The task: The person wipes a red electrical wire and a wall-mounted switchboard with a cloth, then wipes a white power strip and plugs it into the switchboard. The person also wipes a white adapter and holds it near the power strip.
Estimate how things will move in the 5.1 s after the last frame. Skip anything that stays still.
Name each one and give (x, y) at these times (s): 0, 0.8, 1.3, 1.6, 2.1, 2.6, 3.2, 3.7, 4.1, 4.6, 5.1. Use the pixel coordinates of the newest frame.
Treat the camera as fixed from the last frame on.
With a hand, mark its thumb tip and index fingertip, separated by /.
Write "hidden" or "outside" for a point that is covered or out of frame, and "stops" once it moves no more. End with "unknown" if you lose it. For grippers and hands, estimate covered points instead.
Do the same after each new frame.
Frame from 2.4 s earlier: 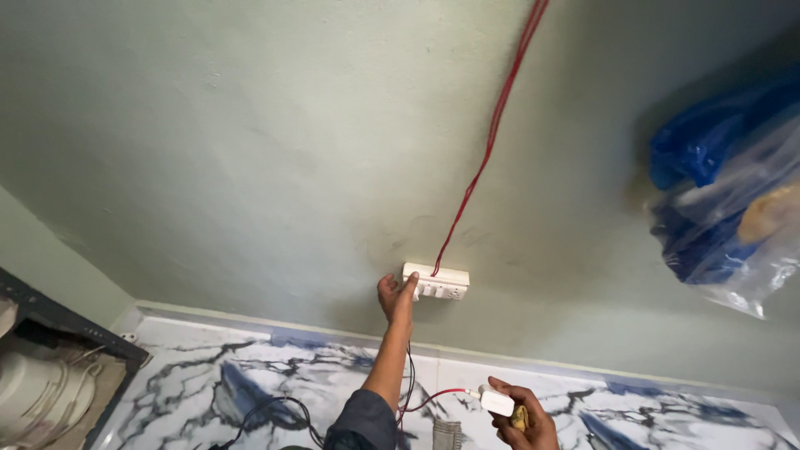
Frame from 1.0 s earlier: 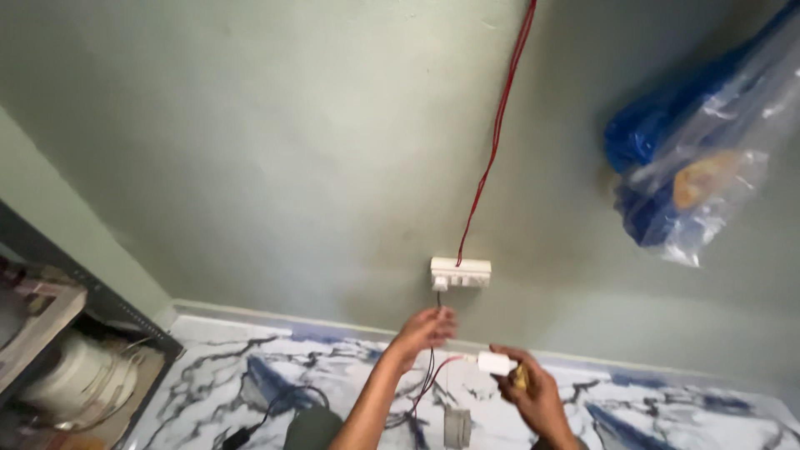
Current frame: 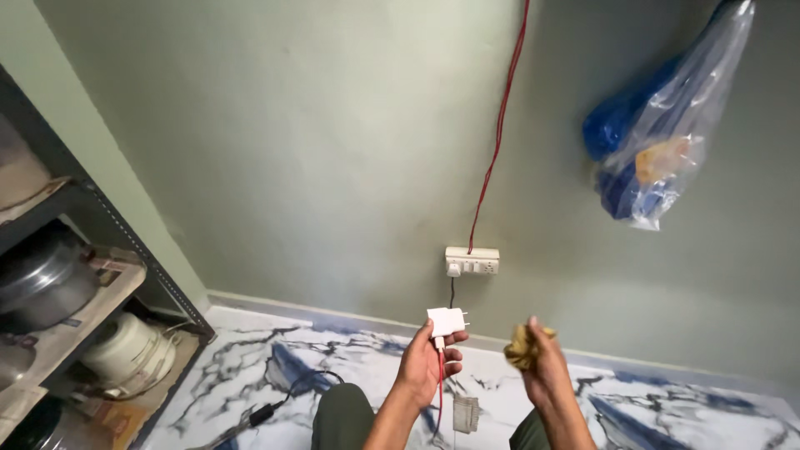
white charger adapter with red cable: (446, 321) (463, 324) (460, 322) (465, 334) (462, 337) (458, 334) (462, 343) (463, 353) (463, 363) (452, 340) (454, 335)
yellow cloth: (524, 347) (452, 331) (462, 328) (473, 319) (480, 331) (467, 334) (498, 338) (493, 349) (498, 373) (485, 360) (489, 348)
left hand: (427, 322)/(455, 324) (443, 339)/(462, 340) (441, 336)/(463, 334) (460, 349)/(462, 324) (464, 367)/(445, 313) (461, 367)/(447, 317) (463, 367)/(455, 316) (458, 383)/(462, 318) (447, 378)/(459, 319) (447, 346)/(447, 328) (451, 342)/(450, 324)
right hand: (530, 319)/(525, 319) (480, 352)/(455, 332) (472, 352)/(453, 334) (487, 345)/(465, 328) (498, 360)/(474, 333) (474, 364)/(457, 349) (504, 353)/(489, 329) (507, 338)/(492, 328) (491, 346)/(488, 344) (492, 343)/(486, 331) (504, 332)/(487, 324)

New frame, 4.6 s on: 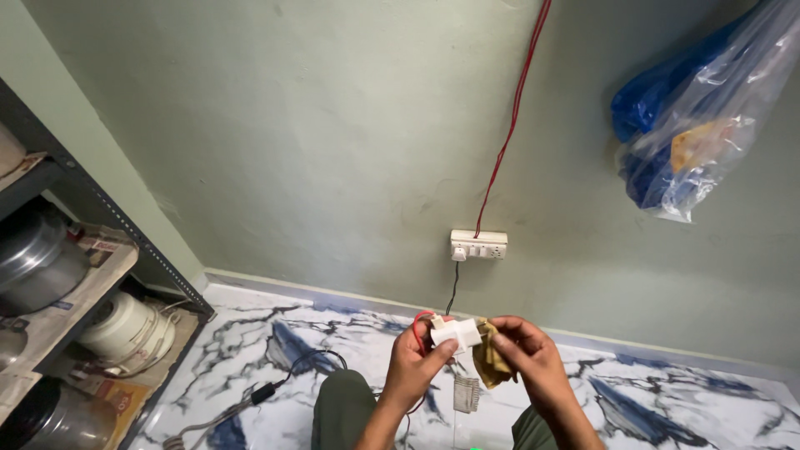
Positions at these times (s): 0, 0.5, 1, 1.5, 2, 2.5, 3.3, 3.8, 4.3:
white charger adapter with red cable: (456, 335) (459, 331) (461, 330) (473, 327) (450, 328) (462, 334) (455, 333) (473, 351) (451, 300)
yellow cloth: (491, 355) (495, 344) (488, 368) (507, 364) (529, 326) (503, 339) (484, 330) (488, 324) (493, 299)
left hand: (451, 342)/(451, 322) (457, 339)/(454, 318) (456, 339)/(456, 315) (469, 342)/(467, 316) (445, 328)/(451, 310) (459, 344)/(458, 316) (463, 341)/(460, 325) (467, 366)/(472, 341) (445, 307)/(438, 290)
right hand: (499, 339)/(492, 324) (513, 328)/(494, 317) (497, 344)/(491, 337) (501, 335)/(496, 333) (525, 322)/(525, 308) (496, 342)/(498, 326) (478, 337)/(479, 319) (482, 333)/(477, 336) (496, 294)/(489, 282)

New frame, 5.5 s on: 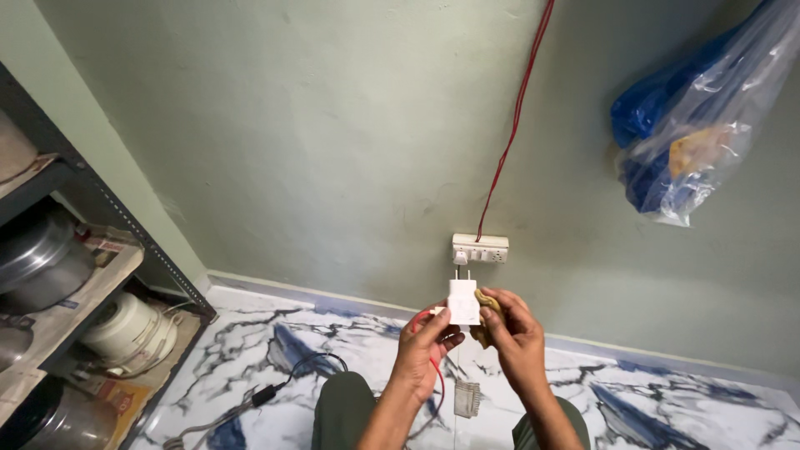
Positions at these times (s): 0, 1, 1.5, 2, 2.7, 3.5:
white charger adapter with red cable: (462, 302) (452, 319) (452, 318) (451, 330) (446, 305) (459, 307)
yellow cloth: (485, 318) (465, 311) (459, 322) (463, 322) (467, 346) (469, 356)
left hand: (445, 313)/(450, 301) (439, 318)/(452, 322) (442, 325)/(458, 304) (430, 320)/(469, 321) (409, 290)/(460, 290) (428, 285)/(469, 283)
right hand: (487, 312)/(484, 293) (470, 328)/(468, 313) (478, 338)/(469, 319) (470, 336)/(467, 314) (475, 336)/(466, 321) (464, 342)/(471, 332)

